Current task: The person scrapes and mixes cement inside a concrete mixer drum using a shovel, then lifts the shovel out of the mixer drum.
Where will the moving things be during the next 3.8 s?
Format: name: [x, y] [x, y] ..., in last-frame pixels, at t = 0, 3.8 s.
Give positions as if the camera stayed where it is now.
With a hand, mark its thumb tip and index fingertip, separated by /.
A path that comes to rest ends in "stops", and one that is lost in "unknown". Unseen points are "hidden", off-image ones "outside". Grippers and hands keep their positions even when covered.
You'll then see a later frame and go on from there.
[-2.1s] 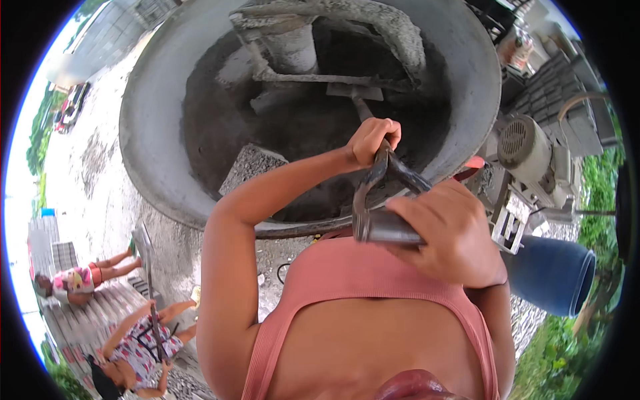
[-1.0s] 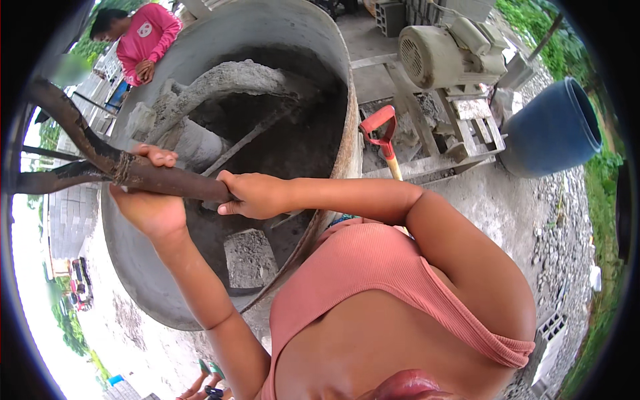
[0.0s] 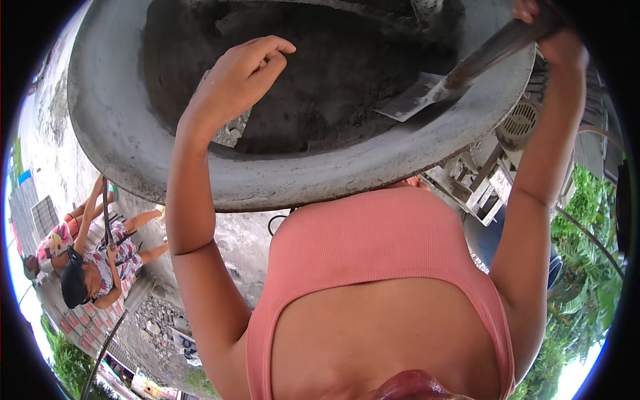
metal shovel with dark D-handle: [487, 56] [428, 50]
left hand: [276, 57]/[286, 51] [274, 80]/[266, 80]

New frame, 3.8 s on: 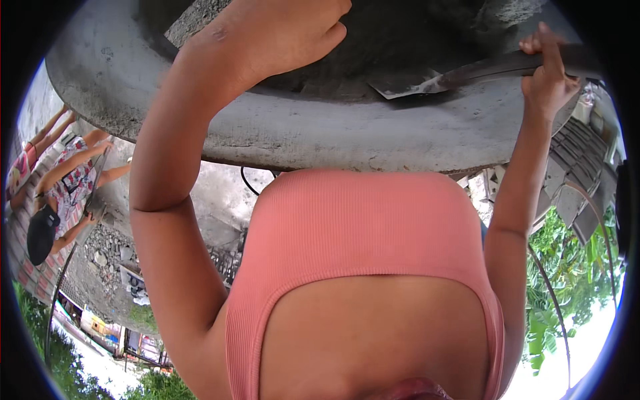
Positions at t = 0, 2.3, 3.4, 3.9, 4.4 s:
metal shovel with dark D-handle: [495, 68] [442, 51] [438, 62] [441, 59] [416, 60]
left hand: [332, 19]/[317, 14] [321, 25]/[297, 23] [290, 8]/[267, 18] outside unknown
right hand: [560, 37]/[551, 33] [463, 14]/[464, 13] outside/[493, 7] outside/[468, 14] [442, 1]/outside

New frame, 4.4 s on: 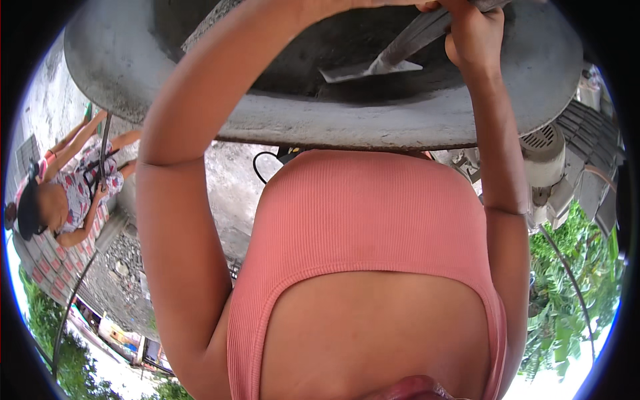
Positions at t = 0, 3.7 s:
metal shovel with dark D-handle: [420, 32] [509, 95]

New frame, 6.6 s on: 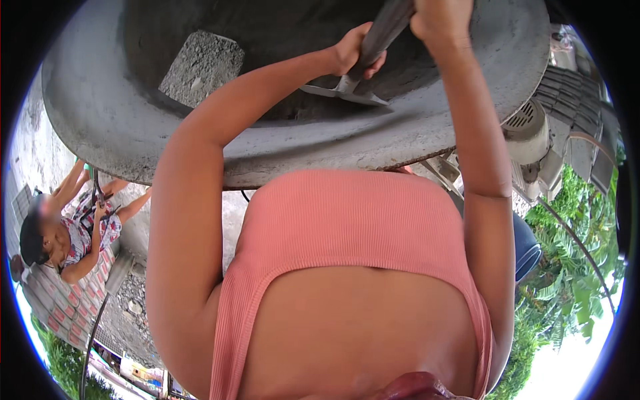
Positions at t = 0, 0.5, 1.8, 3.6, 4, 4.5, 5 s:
metal shovel with dark D-handle: [380, 38] [433, 29] [439, 83] [392, 26] [424, 38] [422, 123] [423, 135]
left hand: [378, 25]/[381, 61] [399, 1]/[396, 26] [411, 57]/[406, 55] [380, 18]/[391, 47] [395, 26]/[398, 44] [408, 79]/[387, 95] [400, 69]/[365, 81]

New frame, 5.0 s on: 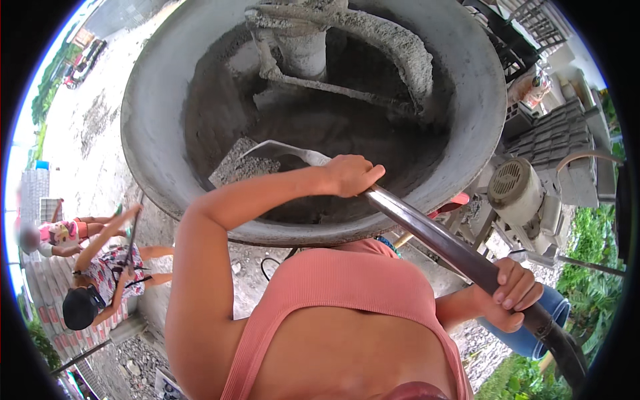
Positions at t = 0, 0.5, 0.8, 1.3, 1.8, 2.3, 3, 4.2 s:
metal shovel with dark D-handle: [395, 208] [504, 234] [527, 215] [520, 217] [523, 210] [519, 205] [526, 234] [537, 167]
left hand: [381, 170]/[361, 184] [520, 224]/[476, 196] [535, 207]/[511, 189] [529, 194]/[506, 178] [526, 179]/[508, 167] [523, 179]/[502, 163] [539, 228]/[517, 198] [552, 148]/[525, 120]
right hand: [517, 321]/[516, 307] outside outside/[522, 395] outside/[517, 395] outside/[513, 397] outside/[521, 390] [525, 396]/[529, 385] outside/[544, 365]

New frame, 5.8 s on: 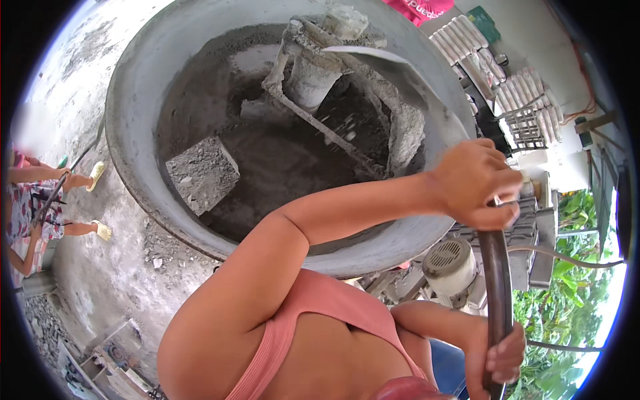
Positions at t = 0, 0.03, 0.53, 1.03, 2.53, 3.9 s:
metal shovel with dark D-handle: [490, 230] [496, 239] [485, 215] [467, 197] [538, 268] [477, 259]
left hand: [509, 212]/[495, 193] [515, 223]/[503, 200] [502, 196]/[486, 179] [482, 170]/[468, 155] [549, 254]/[524, 228] [492, 255]/[472, 243]
right hand: [495, 386]/[498, 360] [494, 388]/[498, 363] [493, 376]/[495, 351] [488, 348]/[490, 322] [536, 394]/[534, 365] [494, 364]/[481, 364]

